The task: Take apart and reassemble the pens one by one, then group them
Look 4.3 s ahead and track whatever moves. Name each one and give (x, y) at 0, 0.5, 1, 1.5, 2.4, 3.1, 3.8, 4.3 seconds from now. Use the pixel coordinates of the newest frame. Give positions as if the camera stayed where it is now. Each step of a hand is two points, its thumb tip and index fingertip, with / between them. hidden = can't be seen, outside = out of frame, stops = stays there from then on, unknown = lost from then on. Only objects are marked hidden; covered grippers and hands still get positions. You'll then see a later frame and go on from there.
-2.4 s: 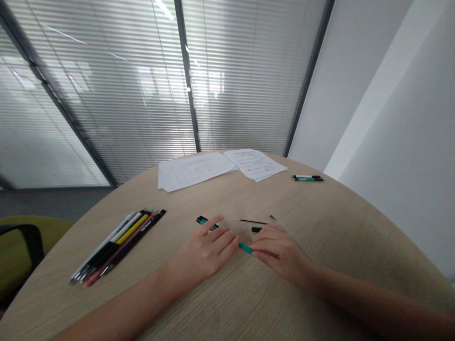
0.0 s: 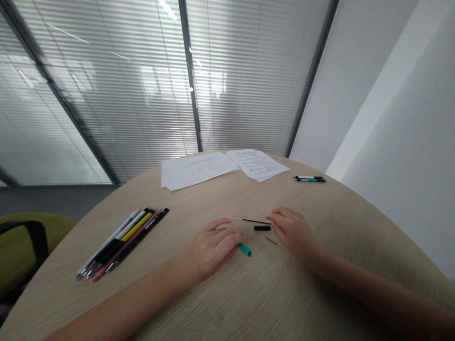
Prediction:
green pen barrel: (242, 247) (231, 224) (223, 218) (223, 217) (231, 221) (233, 227) (241, 236) (240, 235)
thin ink refill: (256, 222) (255, 224) (255, 217) (255, 218) (246, 216) (246, 229) (252, 238) (253, 237)
black pen grip sleeve: (262, 228) (262, 228) (262, 228) (262, 228) (262, 228) (258, 233) (258, 240) (258, 248)
left hand: (237, 245)/(245, 245) (220, 224)/(226, 224) (213, 219)/(219, 220) (213, 220)/(219, 220) (226, 225)/(231, 221) (222, 228)/(229, 227) (228, 235)/(236, 235) (229, 235)/(235, 234)
right hand: (273, 223)/(266, 222) (272, 225)/(272, 227) (272, 218)/(269, 222) (271, 219)/(270, 223) (271, 223)/(270, 224) (272, 236)/(266, 240) (269, 238)/(265, 242) (267, 240)/(263, 242)

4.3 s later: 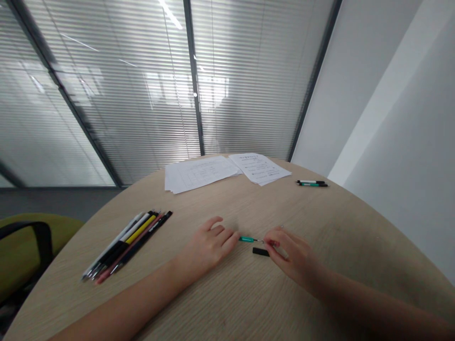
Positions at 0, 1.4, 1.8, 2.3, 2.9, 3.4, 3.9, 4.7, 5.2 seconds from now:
green pen barrel: (243, 239) (230, 222) (233, 221) (238, 228) (241, 232) (247, 239) (245, 240) (247, 259) (241, 242)
thin ink refill: (255, 241) (245, 214) (239, 202) (253, 220) (256, 229) hidden hidden hidden hidden
black pen grip sleeve: (261, 252) (256, 279) (258, 281) (279, 221) (279, 226) (269, 237) (269, 234) (260, 257) (250, 241)
small pen spring: (266, 242) (249, 212) (241, 196) (257, 218) (260, 227) hidden hidden hidden hidden
left hand: (232, 239)/(238, 238) (228, 226)/(230, 222) (232, 228)/(238, 221) (235, 237)/(241, 229) (235, 236)/(240, 231) (234, 241)/(241, 236) (238, 244)/(241, 238) (247, 260)/(244, 260) (239, 244)/(244, 240)
right hand: (270, 244)/(266, 247) (262, 274)/(260, 259) (257, 285)/(258, 283) (279, 226)/(274, 219) (281, 230)/(277, 229) (271, 240)/(266, 239) (273, 237)/(268, 236) (261, 259)/(258, 259) (272, 231)/(265, 225)

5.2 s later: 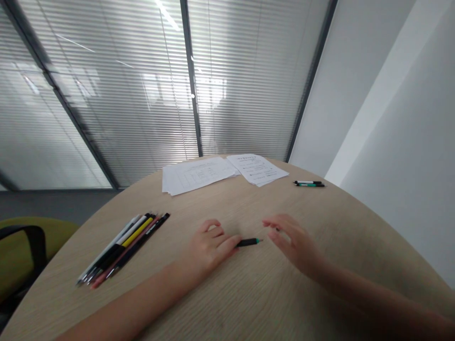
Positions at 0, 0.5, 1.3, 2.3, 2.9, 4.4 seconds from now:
green pen barrel: (240, 243) (231, 234) (242, 246) (243, 249) (243, 249) (239, 247)
black pen grip sleeve: (248, 242) (238, 232) (248, 245) (249, 247) (249, 249) (252, 245)
metal pen tip cone: (277, 229) (277, 227) (263, 243) (263, 245) (261, 248) (265, 244)
left hand: (237, 246)/(242, 241) (228, 236)/(230, 234) (238, 249)/(239, 248) (239, 250)/(240, 249) (236, 249)/(240, 250) (235, 249)/(233, 250)
right hand: (270, 232)/(263, 226) (279, 228)/(275, 231) (263, 244)/(257, 245) (263, 247)/(257, 246) (260, 250)/(259, 253) (263, 237)/(271, 254)

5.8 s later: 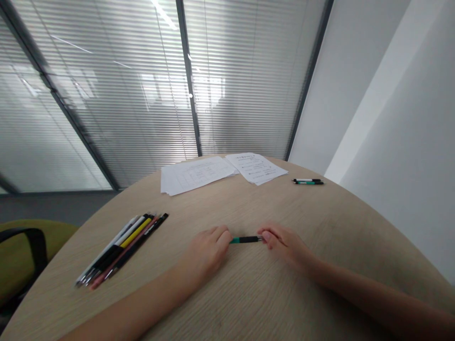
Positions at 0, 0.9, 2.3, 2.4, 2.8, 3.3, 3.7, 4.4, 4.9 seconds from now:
green pen barrel: (237, 241) (240, 245) (306, 185) (307, 185) (313, 186) stops
black pen grip sleeve: (248, 240) (250, 243) (316, 186) (316, 185) (321, 187) stops
metal pen tip cone: (261, 239) (262, 241) hidden hidden (328, 188) stops
black click pen with white label: (139, 242) (139, 242) (139, 242) (139, 242) (139, 242) (139, 242) (107, 258) (143, 237) hidden
left hand: (226, 241)/(229, 248) (232, 247)/(228, 253) (230, 247)/(234, 253) (229, 248)/(235, 252) (230, 250)/(235, 253) (176, 217)/(184, 219) (168, 216)/(173, 220) (176, 223)/(187, 225) (188, 193)/(186, 182)
right hand: (262, 234)/(259, 241) (262, 245)/(257, 243) (316, 186)/(312, 186) (319, 185)/(314, 185) (290, 196)/(284, 191) (254, 229)/(249, 218) (254, 228)/(249, 218) stops

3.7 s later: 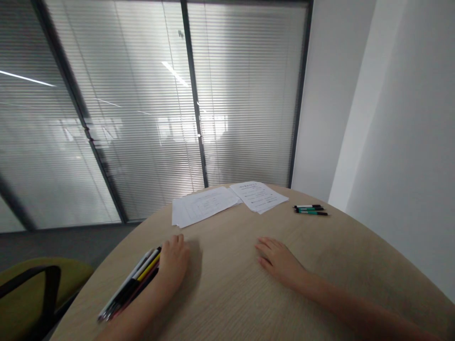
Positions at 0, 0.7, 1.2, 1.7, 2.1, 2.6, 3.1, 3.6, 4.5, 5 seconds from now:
black click pen with white label: (144, 282) (181, 259) (215, 238) (243, 250) (247, 252) (246, 249) (245, 250) (242, 247) (235, 253) (206, 282)
left hand: (181, 248)/(185, 252) (188, 255)/(198, 256) (200, 226)/(199, 216) (223, 250)/(220, 245) (234, 271)/(235, 264) (230, 262)/(230, 260) (231, 261)/(231, 261) (228, 252)/(227, 257) (216, 240)/(236, 251) (204, 240)/(203, 252)
right hand: (261, 258)/(256, 249) (261, 258)/(255, 249) (261, 255)/(254, 247) (263, 246)/(268, 264) (268, 237)/(276, 255) (268, 237)/(276, 254) (269, 240)/(276, 255) (267, 243)/(274, 261) (260, 267)/(264, 273) (270, 241)/(261, 249)

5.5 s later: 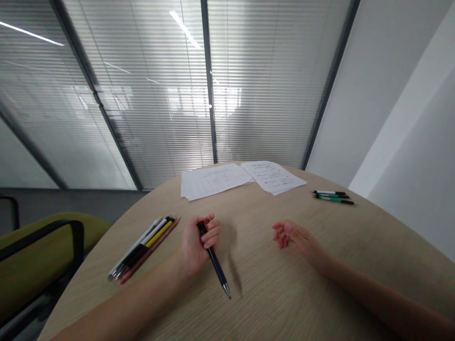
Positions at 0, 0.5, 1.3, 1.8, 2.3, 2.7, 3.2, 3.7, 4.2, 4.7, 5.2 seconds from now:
black click pen with white label: (214, 259) (216, 257) (244, 271) (226, 252) (231, 252) (231, 250) (238, 252) (254, 235) (264, 225) stops
left hand: (212, 221)/(207, 219) (206, 212)/(210, 214) (230, 222)/(243, 250) (217, 214)/(217, 234) (220, 215)/(215, 235) (216, 210)/(224, 231) (218, 217)/(230, 236) (245, 242)/(243, 237) (255, 225)/(253, 226) (250, 219)/(241, 232) (255, 223)/(251, 233)
right hand: (286, 224)/(273, 231) (281, 229)/(271, 234) (251, 309)/(254, 303) (291, 214)/(286, 220) (286, 219)/(282, 224) (285, 221)/(281, 225) (256, 298)/(262, 304) (278, 222)/(284, 244) (290, 218)/(297, 239) (286, 227)/(293, 247) (291, 221)/(292, 241)

